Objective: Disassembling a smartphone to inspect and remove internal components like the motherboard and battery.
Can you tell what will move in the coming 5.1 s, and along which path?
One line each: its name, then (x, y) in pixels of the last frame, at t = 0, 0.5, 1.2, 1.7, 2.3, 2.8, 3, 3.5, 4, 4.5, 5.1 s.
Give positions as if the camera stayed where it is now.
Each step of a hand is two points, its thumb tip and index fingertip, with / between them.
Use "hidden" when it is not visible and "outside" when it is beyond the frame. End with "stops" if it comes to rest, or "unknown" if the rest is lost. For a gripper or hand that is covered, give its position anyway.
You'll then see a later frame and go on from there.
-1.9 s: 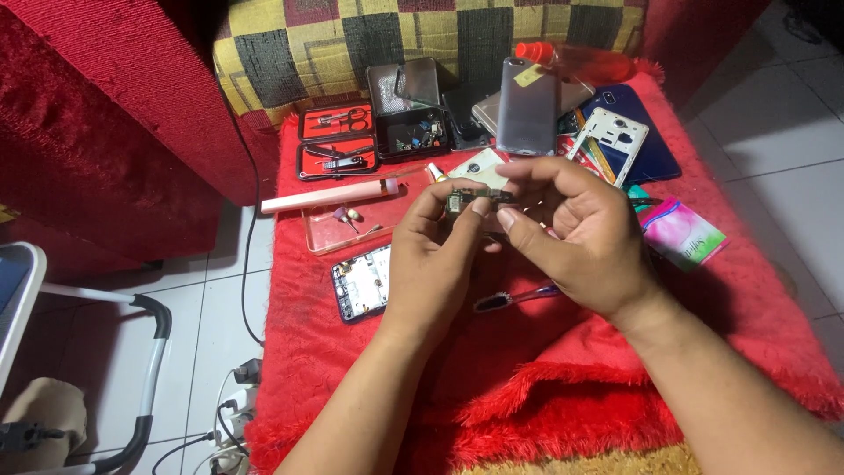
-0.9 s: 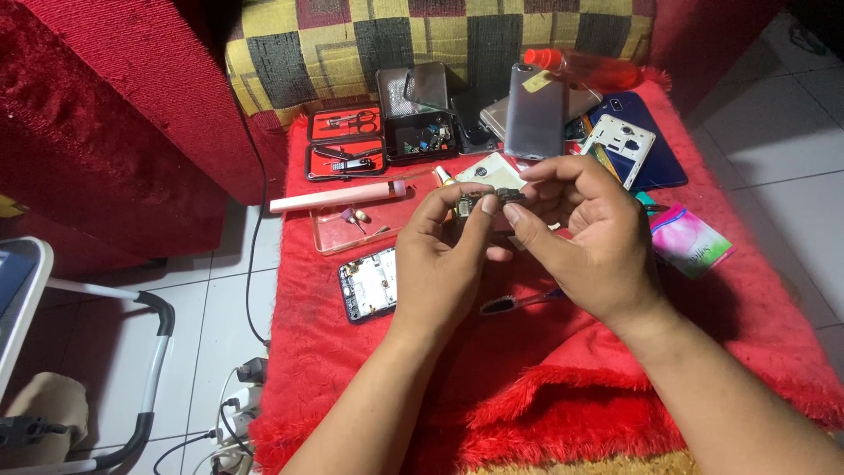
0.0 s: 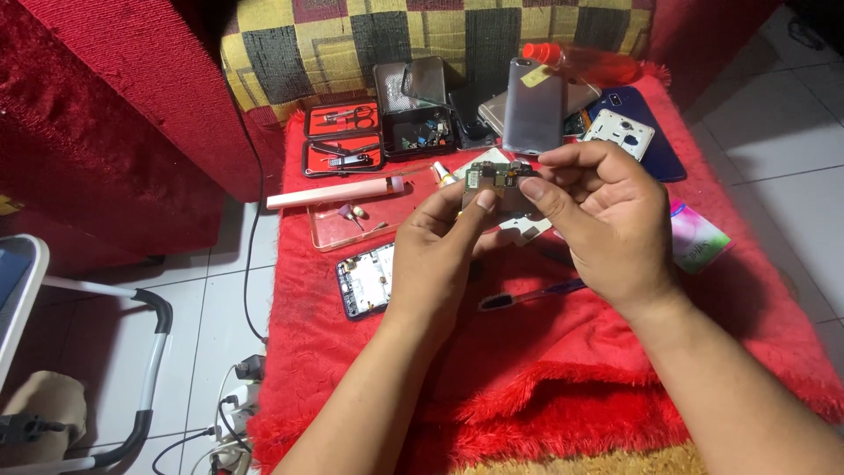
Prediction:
green phone motherboard: (498, 185) (502, 182) (491, 192) (495, 190) (493, 188) (488, 192) (487, 194) (489, 194) (514, 180) (479, 197) (505, 210)
left hand: (484, 199)/(491, 186) (483, 199)/(495, 191) (485, 200)/(486, 181) (481, 197)/(494, 186) (495, 205)/(489, 175) (494, 203)/(488, 176) (488, 199)/(485, 180) (496, 202)/(490, 179) (488, 197)/(471, 150) (371, 173)/(479, 141) (488, 201)/(516, 160)
right hand: (533, 195)/(545, 163) (532, 201)/(545, 169) (521, 209)/(528, 173) (526, 207)/(536, 172) (524, 206)/(537, 171) (519, 211)/(535, 176) (519, 210)/(534, 175) (520, 212)/(536, 175) (536, 195)/(563, 174) (578, 195)/(557, 176) (518, 241)/(517, 165)

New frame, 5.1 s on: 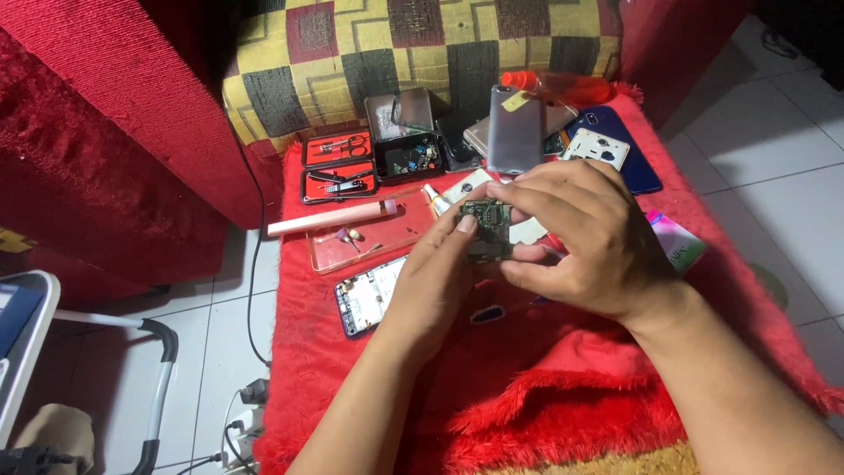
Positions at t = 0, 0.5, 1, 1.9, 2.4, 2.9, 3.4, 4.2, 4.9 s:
green phone motherboard: (485, 228) (680, 136) (594, 153) (508, 208) (545, 178) (546, 162) (516, 173) (515, 189) (518, 232)
opened smartphone body with white label: (376, 296) (376, 296) (391, 291) (436, 272) (472, 264) (484, 267) (492, 267) (504, 275) (509, 287)
left hand: (468, 221)/(494, 182) (207, 192)/(261, 170) (353, 347)/(335, 288) (386, 253)/(391, 200) (430, 209)/(422, 193) (463, 240)/(470, 191) (469, 271)/(479, 201) (483, 231)/(503, 202) (482, 224)/(522, 217)
right hand: (500, 256)/(492, 187) (640, 155)/(690, 72) (572, 177)/(610, 97) (505, 246)/(508, 177) (545, 171)/(533, 159) (563, 166)/(563, 142) (541, 188)/(537, 151) (549, 195)/(549, 170) (547, 221)/(538, 208)

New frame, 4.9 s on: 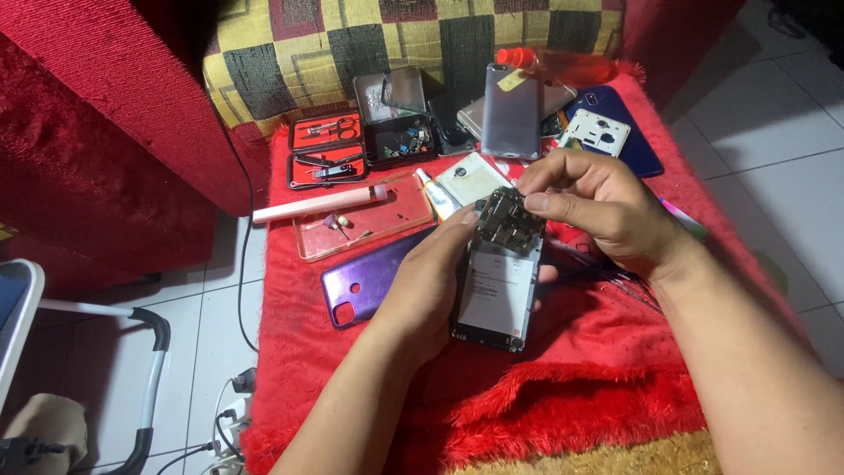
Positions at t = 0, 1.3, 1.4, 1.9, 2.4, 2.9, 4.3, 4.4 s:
green phone motherboard: (509, 220) (497, 215) (495, 213) (493, 212) (485, 211) (465, 194) (480, 191) (476, 189)
opened smartphone body with white label: (498, 280) (503, 268) (501, 266) (491, 264) (485, 262) (477, 244) (489, 240) (483, 235)
left hand: (470, 212)/(513, 204) (443, 208)/(502, 196) (437, 207)/(499, 184) (435, 204)/(488, 171) (478, 238)/(481, 179) (453, 223)/(441, 173) (469, 222)/(463, 171) (463, 221)/(455, 170)
right hand: (540, 209)/(531, 195) (500, 237)/(500, 192) (498, 237)/(499, 193) (489, 238)/(501, 194) (485, 233)/(487, 188) (479, 227)/(472, 187) (495, 223)/(477, 202) (492, 223)/(473, 203)

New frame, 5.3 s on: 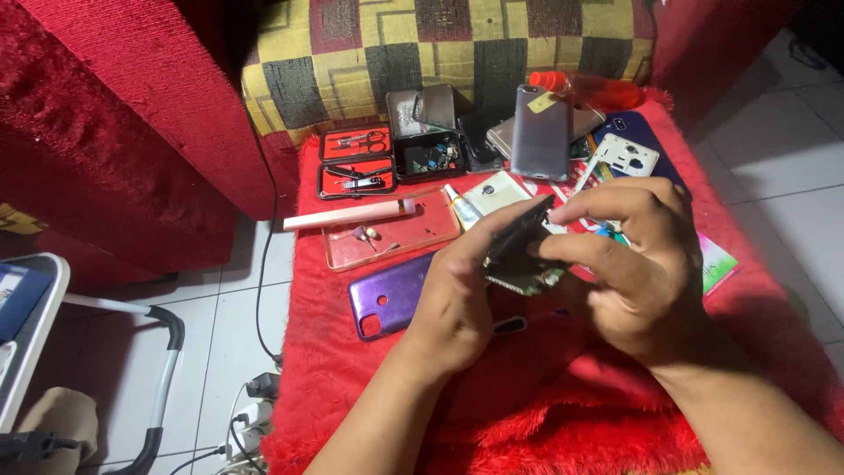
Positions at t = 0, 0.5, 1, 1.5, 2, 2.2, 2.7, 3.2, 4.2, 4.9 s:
green phone motherboard: (527, 277) (526, 284) (525, 283) (521, 274) (536, 262) (528, 257) (505, 252) (512, 223) (434, 188) (471, 210)
opened smartphone body with white label: (516, 240) (515, 239) (514, 237) (509, 234) (505, 236) (504, 259) (504, 262) (509, 264) (434, 233) (465, 254)
pink tweezers: hidden hidden hidden hidden hidden hidden hidden hidden (600, 273) (632, 165)
left hand: (460, 264)/(539, 208) (563, 341)/(540, 206) (565, 329)/(539, 208) (554, 306)/(529, 206) (521, 258)/(530, 219) (495, 238)/(524, 238) (470, 222)/(504, 237) (461, 221)/(512, 219) (463, 221)/(420, 158) (487, 252)/(458, 174)
right hand: (547, 258)/(545, 251) (549, 268)/(547, 260) (534, 274)/(542, 263) (519, 267)/(510, 246) (514, 259)/(521, 245) (521, 254)/(525, 224) (521, 266)/(527, 234) (508, 241)/(533, 182) (592, 247)/(591, 236) (638, 162)/(631, 155)

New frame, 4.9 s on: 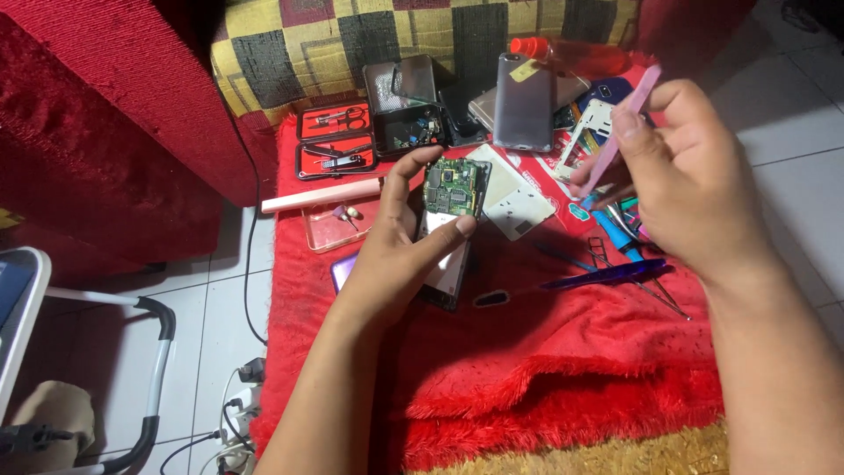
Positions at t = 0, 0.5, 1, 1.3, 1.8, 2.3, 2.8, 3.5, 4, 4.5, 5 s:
green phone motherboard: (452, 187) (485, 221) (485, 223) (485, 224) (485, 223) (486, 224) (483, 222) (461, 194) (484, 198) (493, 206) (520, 193)
opened smartphone body with white label: (448, 234) (475, 268) (469, 272) (469, 273) (469, 272) (469, 273) (466, 273) (461, 238) (498, 244) (500, 253) (524, 236)
pink tweezers: (617, 135) (586, 150) (560, 173) (558, 180) (550, 186) (547, 193) (548, 188) hidden hidden hidden hidden
left hand: (470, 230)/(439, 151) (488, 270)/(484, 184) (485, 273)/(483, 186) (483, 272)/(485, 188) (482, 267)/(484, 186) (481, 266)/(485, 187) (478, 264)/(482, 186) (461, 212)/(451, 171) (472, 205)/(485, 186) (474, 204)/(491, 196) (477, 218)/(491, 178)
right hand: (623, 132)/(615, 125) (610, 136)/(616, 117) (583, 152)/(579, 134) (580, 151)/(573, 137) (569, 163)/(568, 148) (565, 170)/(564, 152) (568, 169)/(565, 150) (540, 258)/(541, 250) (519, 220)/(509, 188) (500, 226)/(496, 201) (521, 205)/(515, 158)

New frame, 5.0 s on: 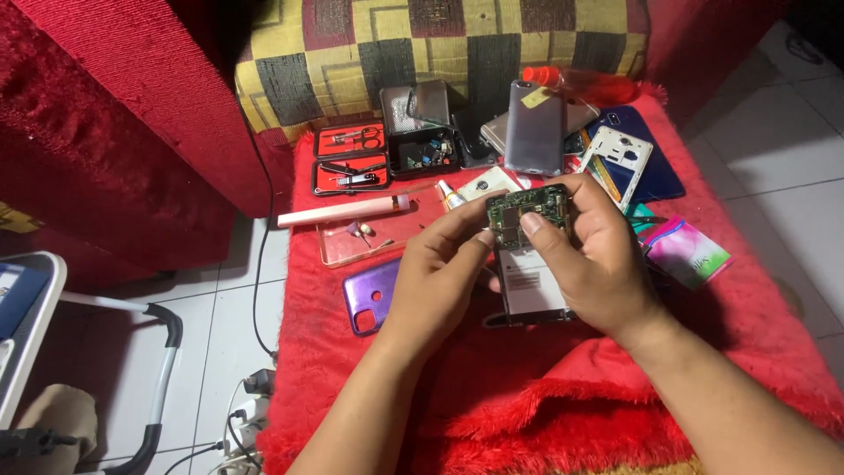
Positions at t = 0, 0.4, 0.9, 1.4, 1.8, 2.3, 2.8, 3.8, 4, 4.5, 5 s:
green phone motherboard: (529, 216) (534, 221) (532, 221) (530, 223) (530, 220) (528, 222) (527, 224) (529, 219) (527, 222) (528, 223) (484, 196)
opened smartphone body with white label: (531, 257) (534, 259) (532, 259) (531, 260) (530, 258) (529, 261) (528, 263) (531, 261) (531, 263) (533, 263) (505, 225)
left hand: (486, 239)/(500, 200) (491, 239)/(501, 204) (491, 238)/(498, 204) (493, 239)/(501, 196) (485, 236)/(498, 190) (500, 239)/(500, 192) (490, 244)/(495, 193) (485, 235)/(500, 199) (489, 236)/(499, 202) (490, 239)/(499, 203) (457, 222)/(451, 180)
right hand: (529, 228)/(524, 183) (523, 233)/(526, 200) (520, 236)/(527, 201) (518, 236)/(525, 200) (520, 232)/(524, 198) (520, 235)/(522, 199) (518, 237)/(520, 202) (526, 231)/(522, 199) (520, 234)/(520, 199) (516, 237)/(520, 201) (492, 272)/(501, 206)

